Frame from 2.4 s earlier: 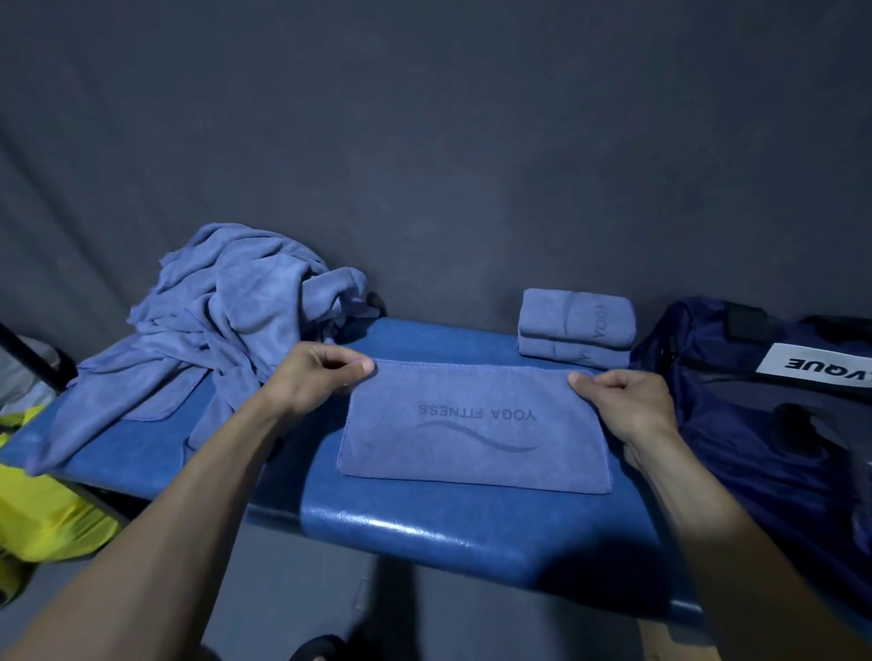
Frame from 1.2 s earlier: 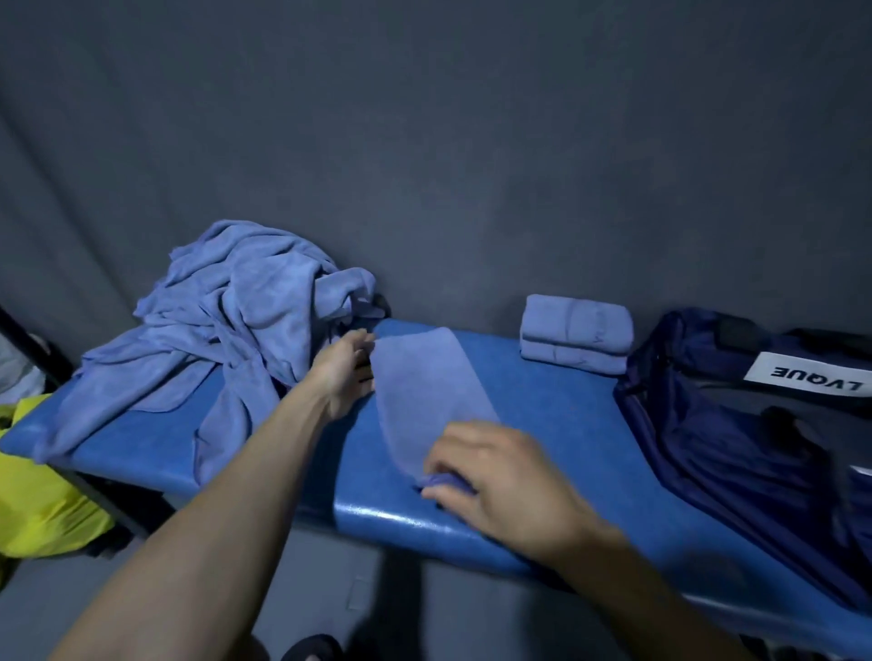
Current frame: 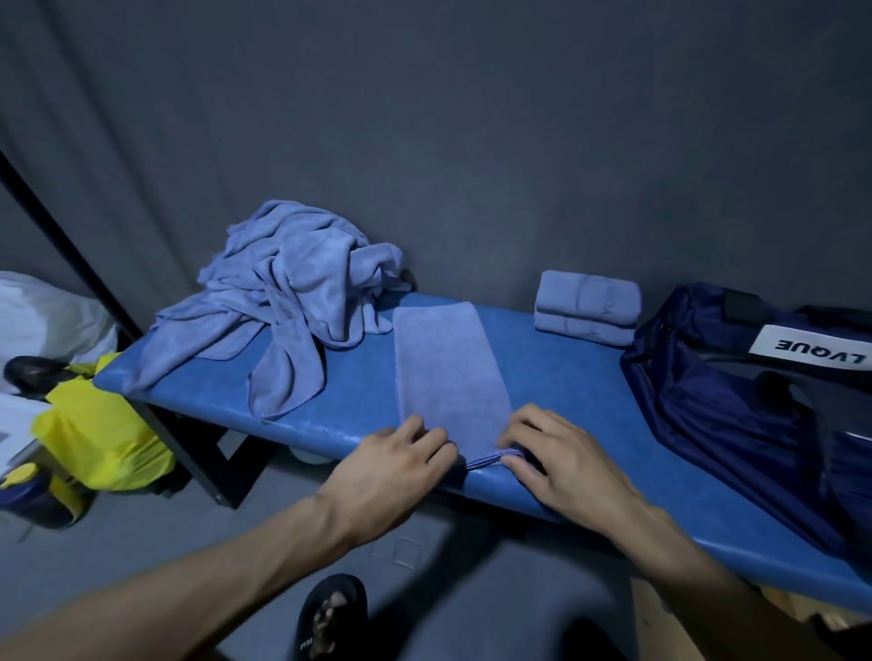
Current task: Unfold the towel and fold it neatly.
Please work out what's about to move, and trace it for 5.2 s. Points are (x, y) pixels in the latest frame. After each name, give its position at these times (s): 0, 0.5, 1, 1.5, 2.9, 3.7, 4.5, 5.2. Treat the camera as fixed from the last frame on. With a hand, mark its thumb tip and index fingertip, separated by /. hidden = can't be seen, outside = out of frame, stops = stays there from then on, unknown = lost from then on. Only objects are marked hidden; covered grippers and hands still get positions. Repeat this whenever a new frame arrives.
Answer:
left hand: (412, 486)/(435, 467) (413, 470)/(436, 463) (410, 463)/(422, 435) (409, 449)/(417, 437) (415, 406)/(427, 407) (411, 411)/(424, 393) (409, 373)/(393, 404) (413, 382)/(394, 386)
right hand: (502, 453)/(504, 452) (508, 471)/(512, 448) (504, 455)/(487, 435) (499, 447)/(499, 445) (504, 420)/(495, 419) (505, 419)/(493, 402) (506, 377)/(528, 400) (508, 381)/(519, 387)

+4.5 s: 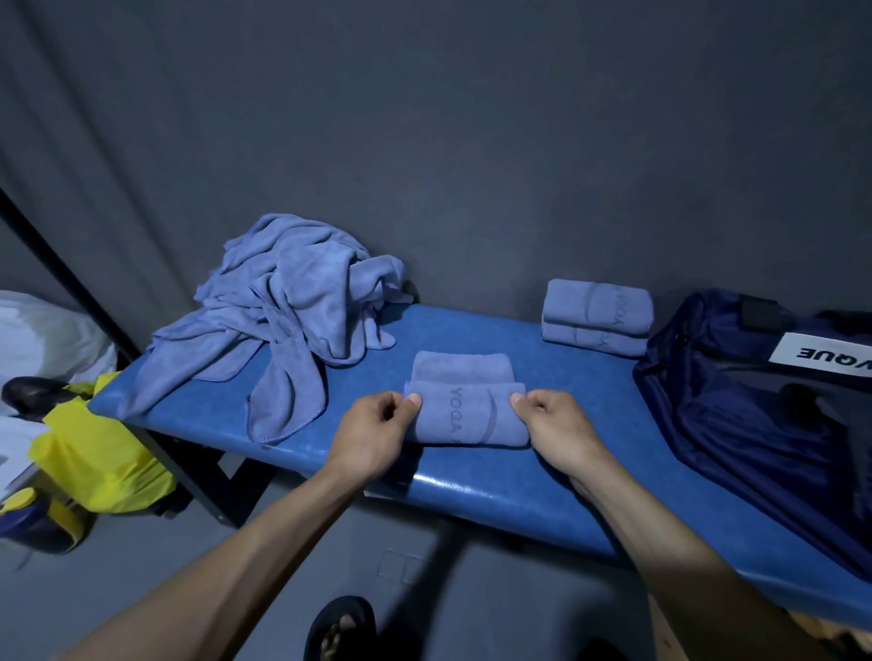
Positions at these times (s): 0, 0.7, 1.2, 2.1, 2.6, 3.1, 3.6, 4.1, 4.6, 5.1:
blue yoga fitness towel: (466, 405) (464, 407) (463, 406) (466, 402) (463, 399) (466, 406) (471, 411) (505, 380) (542, 420) (562, 309)
left hand: (414, 393)/(397, 427) (418, 402)/(398, 407) (428, 420)/(437, 405) (422, 380)/(416, 403) (422, 371)/(417, 379) (432, 366)/(413, 393) (445, 362)/(431, 382) (469, 343)/(459, 355) (552, 396)/(536, 411) (557, 309)/(559, 305)
right hand: (515, 394)/(539, 419) (517, 399)/(529, 404) (500, 413)/(503, 412) (514, 383)/(539, 416) (509, 372)/(516, 386) (506, 383)/(521, 400) (514, 394)/(528, 413) (543, 359)/(528, 366) (546, 361)/(543, 369) (581, 322)/(567, 319)

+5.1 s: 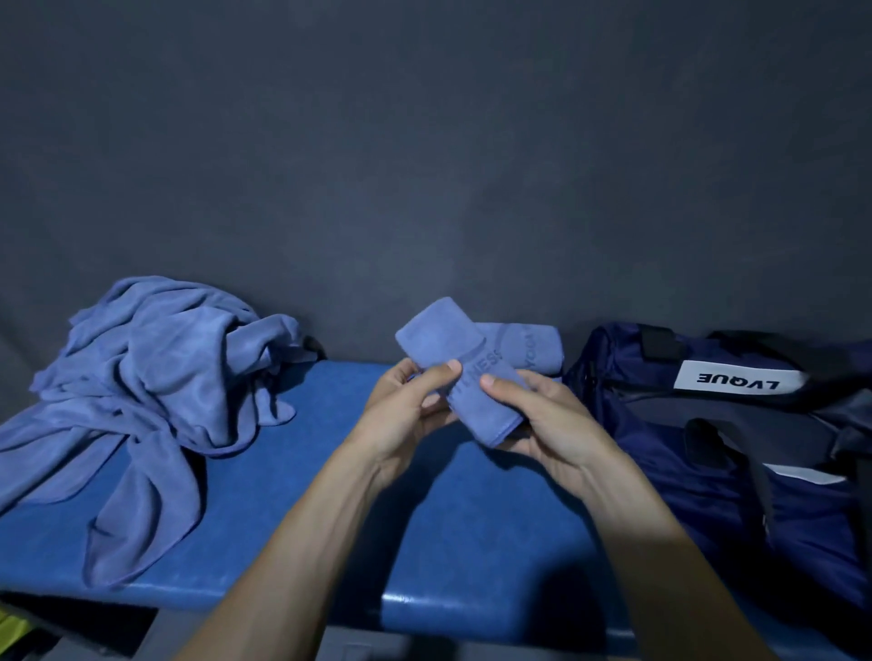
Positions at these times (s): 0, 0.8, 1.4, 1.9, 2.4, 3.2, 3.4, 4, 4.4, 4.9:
blue yoga fitness towel: (463, 368) (523, 314) (509, 315) (508, 317) (499, 319) (510, 323) stops
left hand: (457, 369)/(462, 362) (469, 310)/(467, 337) (459, 310)/(459, 340) (462, 312)/(460, 345) (463, 318)/(456, 348) (478, 339)/(496, 307) (478, 343)/(493, 321) (440, 319)/(453, 297) (362, 374)/(376, 363) (169, 396)/(158, 376)
right hand: (484, 381)/(472, 377) (574, 285)/(573, 288) (557, 301)/(559, 284) (548, 311)/(554, 292) (518, 333)/(514, 316) (517, 333)/(514, 312) (518, 335)/(512, 316) (509, 340)/(513, 305) (471, 356)/(471, 316) (365, 441)/(359, 401)

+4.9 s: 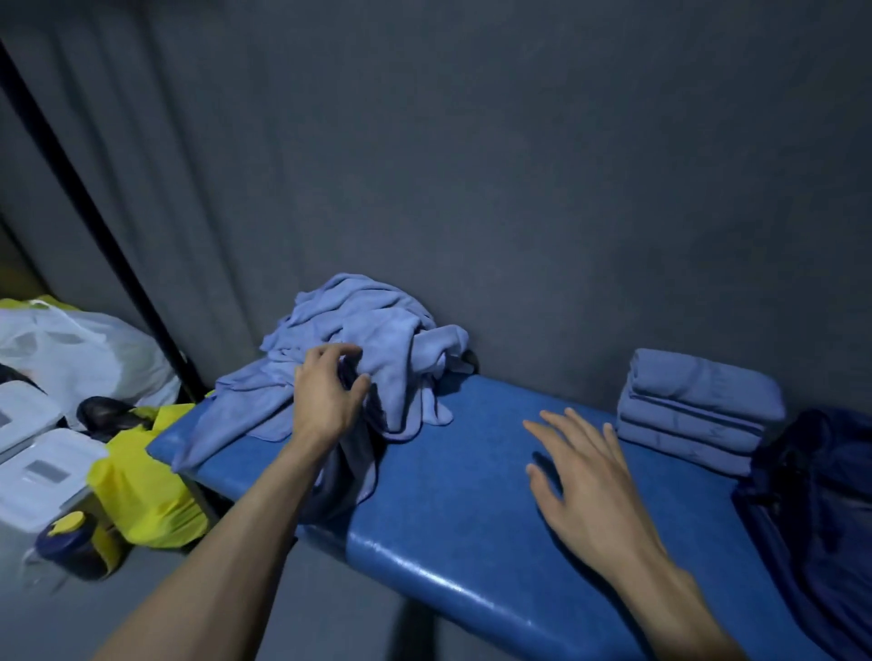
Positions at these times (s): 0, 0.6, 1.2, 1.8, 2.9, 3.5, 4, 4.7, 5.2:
blue yoga fitness towel: (388, 352) (392, 371) (539, 501) (639, 522) (616, 604) (580, 500) (587, 556) (595, 571) (608, 575)
left hand: (365, 379)/(359, 359) (305, 335)/(289, 304) (549, 459)/(583, 428) (472, 406)/(490, 404) (633, 528)/(644, 506) (500, 379)/(489, 352) (582, 428)/(585, 451) (612, 456)/(622, 481) (623, 455)/(635, 478)
right hand: (535, 466)/(530, 425) (531, 487)/(532, 437) (592, 465)/(576, 447) (794, 458)/(802, 483) (633, 487)/(610, 485) (727, 484)/(696, 467) (627, 502)/(628, 460) (636, 472)/(642, 471) (647, 463)/(660, 470)

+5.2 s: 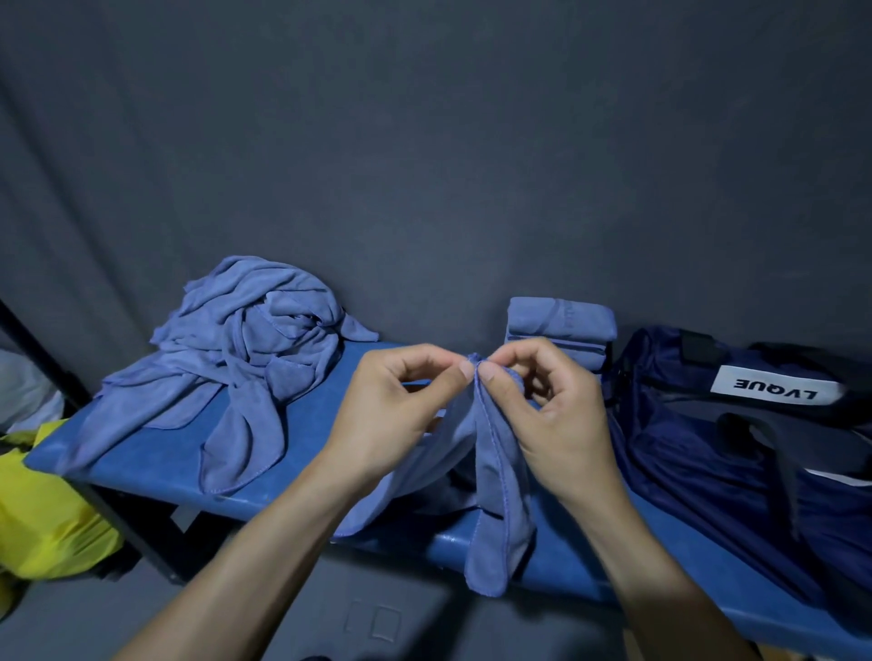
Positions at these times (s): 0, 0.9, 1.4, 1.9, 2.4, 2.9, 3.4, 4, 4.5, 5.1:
blue yoga fitness towel: (473, 466) (507, 469) (513, 469) (511, 445) (473, 429) (476, 429) (485, 438) (496, 444) (484, 497) (461, 436)
left hand: (467, 365)/(475, 380) (476, 389)/(489, 392) (468, 435)/(457, 455) (389, 389)/(374, 405) (334, 332)/(331, 341) (339, 329)/(324, 320) (342, 332)/(347, 346) (348, 324)/(348, 353) (336, 332)/(337, 350) (334, 419)/(332, 432)
right hand: (486, 368)/(493, 371) (500, 330)/(512, 339) (592, 295)/(594, 300) (666, 306)/(671, 316) (633, 347)/(622, 344) (650, 340)/(642, 342) (661, 352)/(644, 351) (626, 353)/(612, 366) (632, 349)/(615, 362) (589, 448)/(593, 459)

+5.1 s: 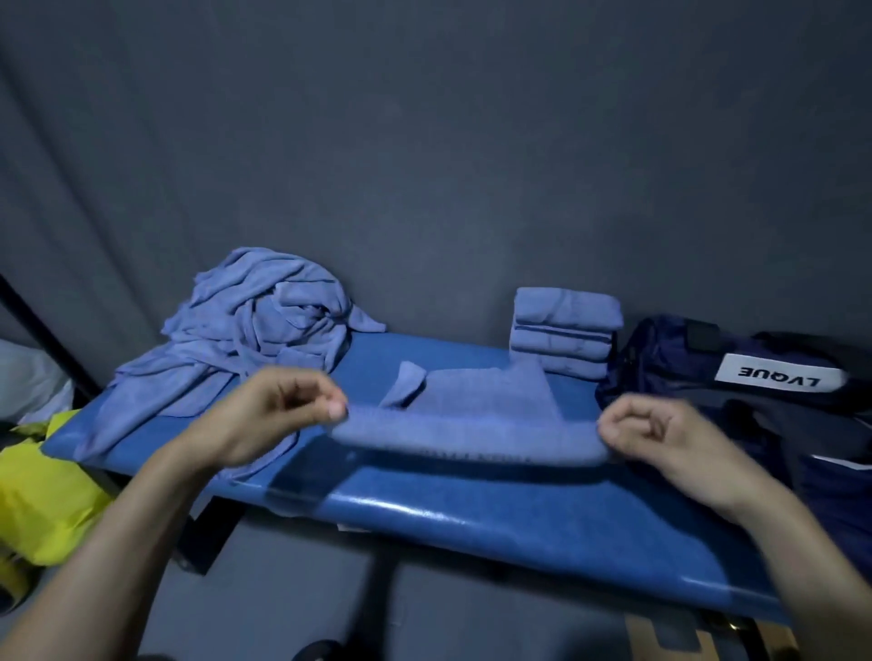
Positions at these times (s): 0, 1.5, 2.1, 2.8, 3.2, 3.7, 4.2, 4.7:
blue yoga fitness towel: (473, 420) (485, 458) (475, 466) stops
left hand: (349, 404)/(347, 415) (456, 458)/(444, 464) (452, 412)/(436, 393) (400, 380)/(391, 390) (387, 375)/(402, 381) (391, 373)/(383, 374) (404, 406)/(401, 390) (390, 412)/(377, 413)
right hand: (599, 430)/(602, 441) (469, 485)/(445, 450) (478, 418)/(460, 408) (455, 406)/(455, 409) stops

